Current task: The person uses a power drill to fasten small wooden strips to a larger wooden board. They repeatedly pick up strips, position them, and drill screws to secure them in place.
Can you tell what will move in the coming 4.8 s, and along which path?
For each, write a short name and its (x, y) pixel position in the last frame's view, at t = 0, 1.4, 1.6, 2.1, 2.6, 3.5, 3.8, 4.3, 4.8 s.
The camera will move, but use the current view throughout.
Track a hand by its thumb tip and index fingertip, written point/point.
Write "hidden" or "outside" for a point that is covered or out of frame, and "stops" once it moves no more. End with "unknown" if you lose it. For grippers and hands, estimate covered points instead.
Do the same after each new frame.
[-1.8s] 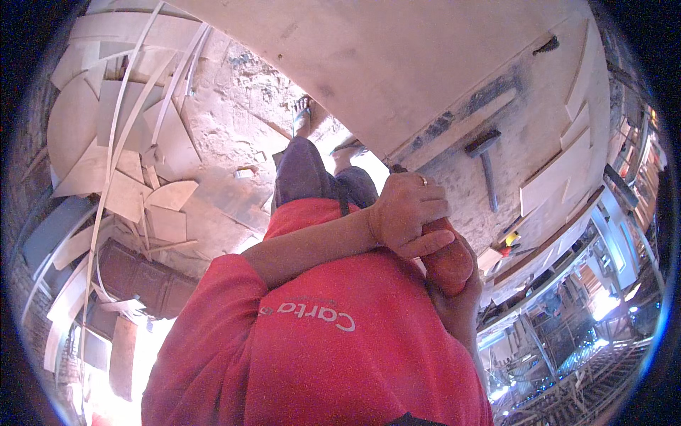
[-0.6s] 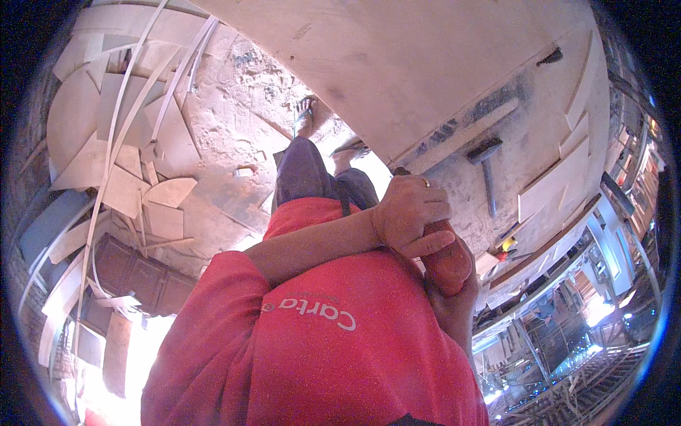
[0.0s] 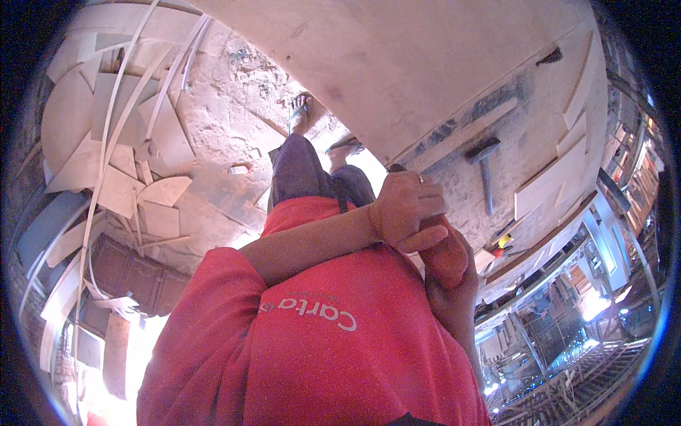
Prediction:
red power drill: (439, 245) (481, 278) (490, 275) (507, 259) (502, 232) (499, 237) stops
left hand: (443, 235)/(433, 214) (369, 138)/(384, 83) (363, 136)/(376, 78) (351, 126)/(358, 84) (284, 156)/(261, 142) (251, 132)/(229, 130) (282, 124)/(265, 131) (284, 160)/(272, 164) (286, 234)/(287, 235)
right hand: (429, 264)/(452, 229) (443, 276)/(454, 269) (455, 269)/(465, 264) (482, 247)/(485, 240) (480, 224)/(479, 216) (428, 226)/(443, 235) (372, 238)/(387, 241) (400, 241)/(405, 241) (432, 206)/(425, 198)

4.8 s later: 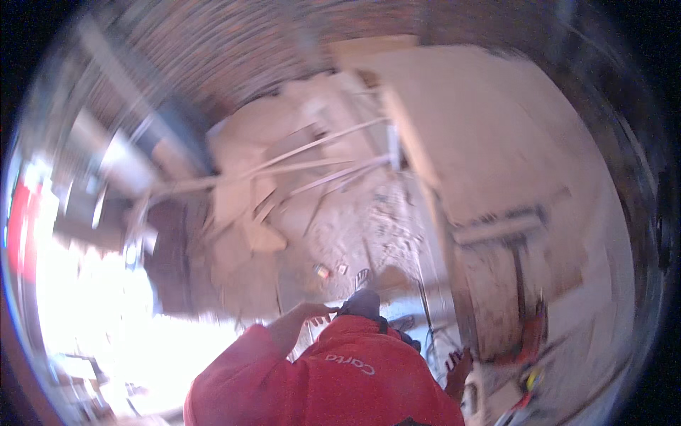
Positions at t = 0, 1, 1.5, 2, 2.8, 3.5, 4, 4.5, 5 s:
left hand: (341, 302)/(332, 316) (259, 334)/(262, 337) (299, 389)/(302, 394) (281, 343)/(280, 349) (303, 194)/(303, 195) (341, 175)/(342, 174) (345, 217)/(348, 219) (502, 244)/(498, 241) (577, 243)/(573, 223)
right hand: (469, 351)/(463, 350) (131, 363)/(128, 358) (110, 337)/(100, 360) (141, 192)/(123, 204) (226, 57)/(229, 46) (354, 250)/(348, 258) (287, 297)/(283, 297) (337, 346)/(335, 346) (327, 341)/(323, 342)

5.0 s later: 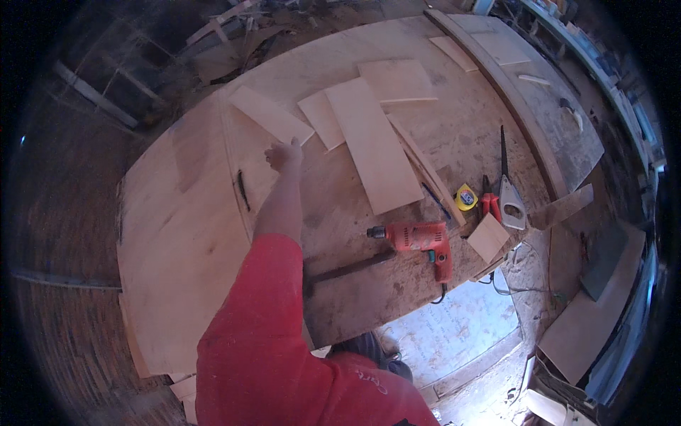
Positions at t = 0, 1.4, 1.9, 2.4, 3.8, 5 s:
flat plywood strip: (270, 116) (372, 351) (321, 387) (292, 371) (290, 371) (276, 374)
left hand: (292, 141)/(269, 149) (329, 384)/(316, 346) (280, 403)/(280, 382) (248, 372)/(251, 372) (244, 364)/(249, 362) (231, 369)/(233, 366)
right hand: (427, 397)/(429, 398) (466, 322)/(466, 307) (391, 343)/(384, 340) (363, 347)/(358, 342) (377, 319)/(378, 314) (359, 329)/(360, 326)

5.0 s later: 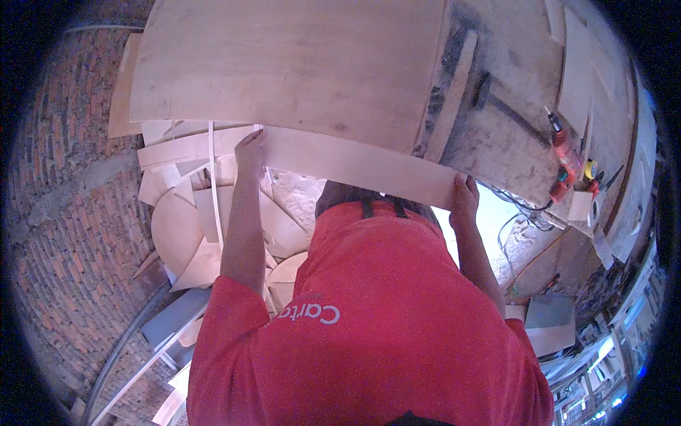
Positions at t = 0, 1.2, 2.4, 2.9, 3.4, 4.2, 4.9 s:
red power drill: (567, 155) (567, 155) (567, 155) (567, 155) (567, 148) (613, 277) (524, 228)
flat plywood strip: (360, 163) (348, 161) (571, 66) (584, 73) stops
dark-handled hammer: (511, 113) (511, 113) (511, 113) (511, 113) (513, 114) (484, 121) (509, 121)
left hand: (266, 132)/(269, 129) (255, 131)/(260, 131) (382, 71)/(372, 57) (413, 71)/(404, 55) (480, 107)/(475, 92) (537, 169)/(535, 162) (410, 88)/(415, 83)
right hand: (461, 174)/(456, 172) (451, 170)/(447, 166) (599, 112)/(593, 107) (565, 188)/(566, 190) (555, 177)/(559, 169) (587, 302)/(586, 286) (493, 268)/(501, 242)

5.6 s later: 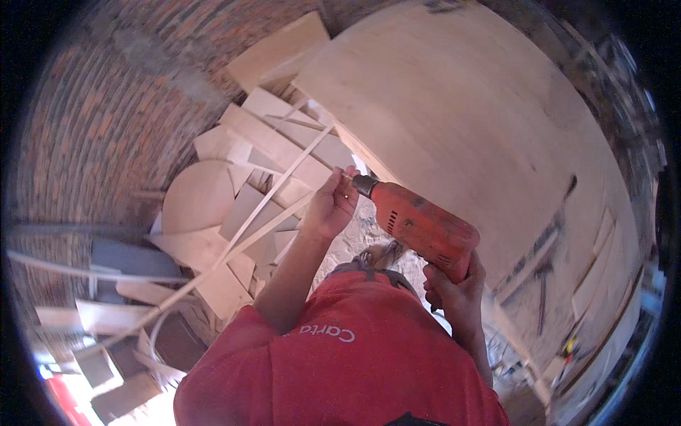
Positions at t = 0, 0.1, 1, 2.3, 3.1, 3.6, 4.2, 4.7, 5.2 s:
red power drill: (424, 228) (417, 215) (404, 178) (426, 188) (461, 227) (476, 252) (492, 304) (535, 343) (555, 324)
left hand: (333, 170)/(341, 170) (325, 166)/(334, 165) (363, 163)/(369, 162) (349, 154)/(352, 153) (369, 129)/(366, 132) (384, 127)/(379, 125) (353, 120)/(348, 117) (436, 141)/(436, 136) (534, 256)/(533, 251)
right hand: (428, 269)/(443, 244) (422, 253)/(437, 231) (405, 207)/(425, 197) (423, 215)/(446, 214) (446, 254)/(467, 248) (451, 269)/(476, 263) (460, 319)/(479, 316) (509, 356)/(511, 356) (546, 333)/(541, 326)

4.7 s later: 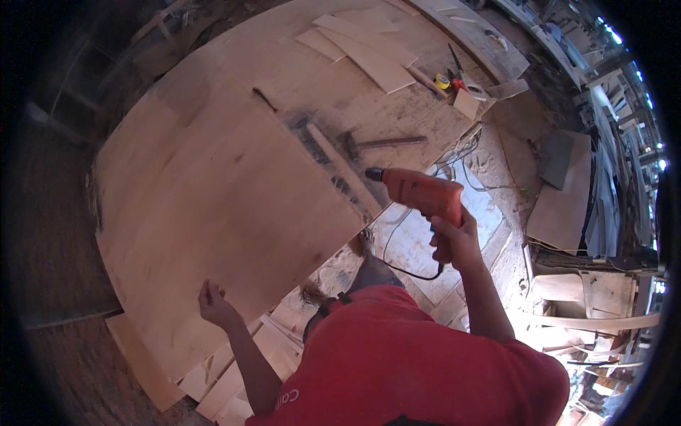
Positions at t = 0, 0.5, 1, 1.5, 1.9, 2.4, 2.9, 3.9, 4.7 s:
red power drill: (422, 193) (413, 117) stops
flat plywood strip: (366, 39) (366, 39) (366, 39) (368, 56) (329, 256) (357, 261) (364, 251) (347, 265) (334, 278)
left hand: (210, 284)/(206, 280) (327, 165)/(322, 165) (371, 134)/(359, 125) (298, 321)/(291, 326) (259, 328)/(267, 300) (295, 307)/(297, 299) (304, 296)/(306, 287) (293, 305)/(294, 293) (278, 317)/(280, 305)
right hand: (435, 219)/(438, 209) (423, 125)/(415, 131) (409, 81)/(417, 71) (397, 60)/(404, 39) (422, 246)/(388, 208) (419, 217)/(416, 216) (419, 202)/(416, 203) (402, 201)/(398, 203) (389, 213)/(388, 218)

